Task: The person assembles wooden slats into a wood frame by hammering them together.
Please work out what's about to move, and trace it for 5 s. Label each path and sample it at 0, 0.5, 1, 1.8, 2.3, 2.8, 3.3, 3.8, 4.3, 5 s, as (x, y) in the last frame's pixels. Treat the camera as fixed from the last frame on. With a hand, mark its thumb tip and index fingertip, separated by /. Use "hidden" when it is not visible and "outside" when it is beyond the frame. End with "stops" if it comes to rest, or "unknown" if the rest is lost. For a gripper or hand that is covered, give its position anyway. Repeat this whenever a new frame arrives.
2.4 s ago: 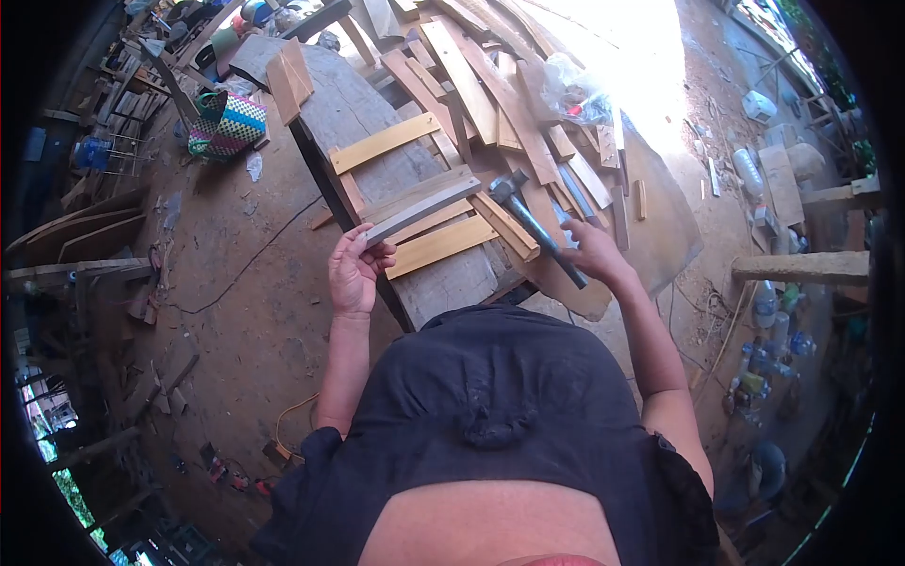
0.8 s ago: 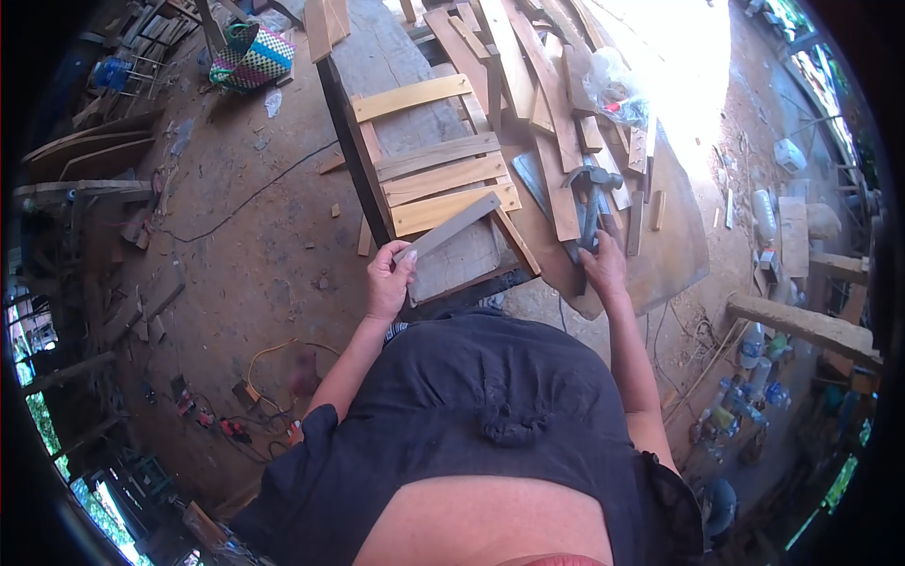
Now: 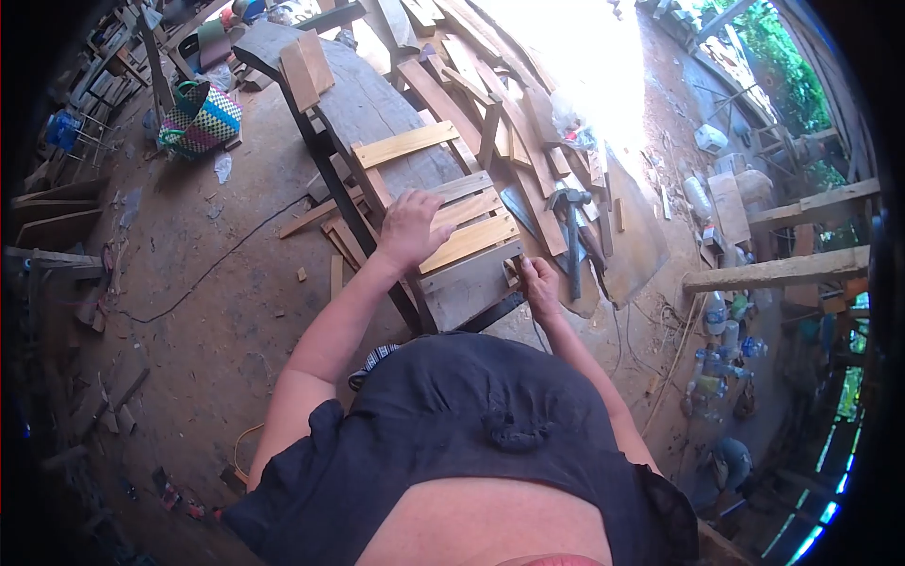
slatted wooden chair frame: (431, 201) (443, 196) (496, 76) (452, 110) (447, 115) (444, 128) (444, 121) (443, 123) (441, 127) (451, 129)
L-shaped piece of two joined slats: (492, 258) (536, 302) (565, 265) (580, 255) (562, 247) (549, 237) (525, 207) (518, 206) (499, 224) (495, 229)
left hand: (447, 224)/(438, 203) (460, 198)/(438, 188) (490, 75)/(508, 82) (488, 115)/(464, 110) (484, 117)/(455, 114) (477, 128)/(451, 131) (475, 116)/(443, 119) (472, 119)/(446, 118) (473, 121)/(448, 125) (476, 125)/(458, 130)
right hand: (525, 260)/(519, 268) (562, 315)/(552, 320) (598, 291)/(584, 291) (588, 297)/(584, 283) (553, 287)/(567, 268) (543, 275)/(552, 261) (519, 243)/(526, 230) (509, 244)/(517, 230) (514, 255)/(509, 243) (504, 317)/(507, 307)

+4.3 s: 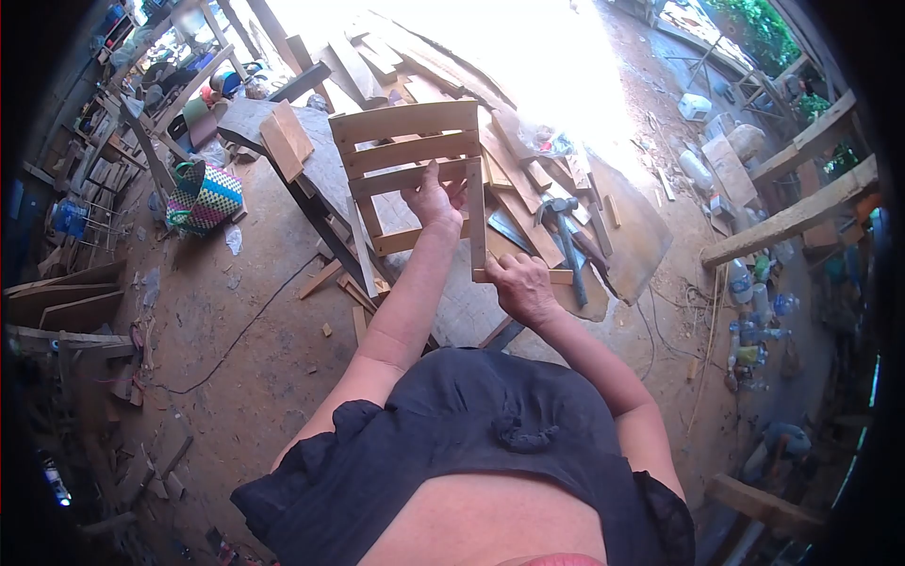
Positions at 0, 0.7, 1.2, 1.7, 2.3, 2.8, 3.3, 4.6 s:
L-shaped piece of two joined slats: (479, 252) (475, 258) (484, 258) (522, 254) (505, 256) (506, 260) (505, 268) (501, 260)
left hand: (435, 162)/(416, 170) (438, 165)/(426, 172) (442, 166)/(435, 175) (435, 162)/(430, 163) (441, 171)/(443, 170) (444, 173)/(458, 170) (443, 183)/(453, 178) (456, 188)/(464, 182)
right hand: (500, 278)/(493, 268) (498, 339)/(498, 329) (503, 297)/(509, 265) (515, 295)/(519, 280) (485, 303)/(500, 284) (481, 306)/(499, 291) (477, 313)/(498, 295) (478, 304)/(497, 288)

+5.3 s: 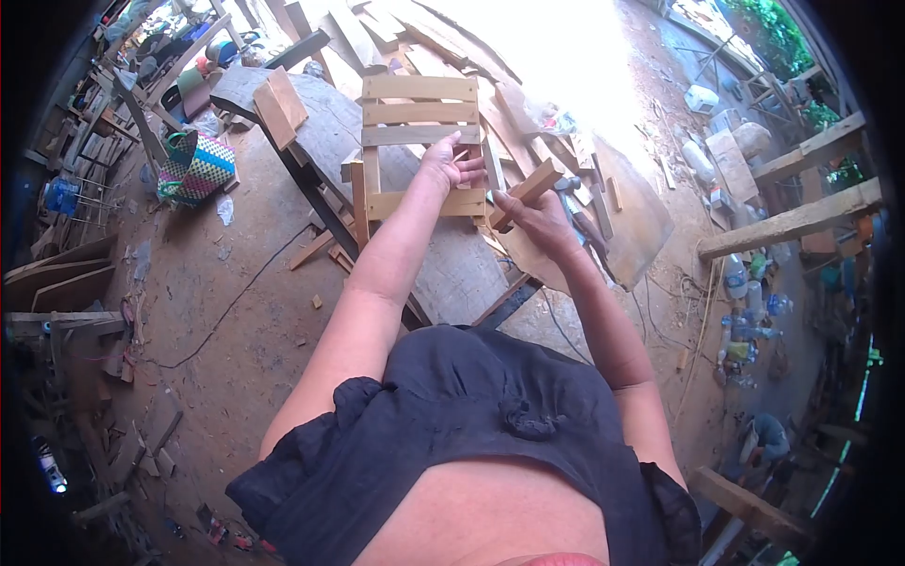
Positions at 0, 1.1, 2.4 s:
slatted wooden chair frame: (419, 140) (434, 159) (434, 159)
L-shaped piece of two joined slats: (506, 201) (526, 229) (456, 267)
left hand: (459, 132)/(462, 139) (630, 547)/(686, 546) (457, 224)/(460, 225)
right hand: (498, 196)/(499, 207) (514, 236)/(517, 247) (569, 258)/(580, 241)

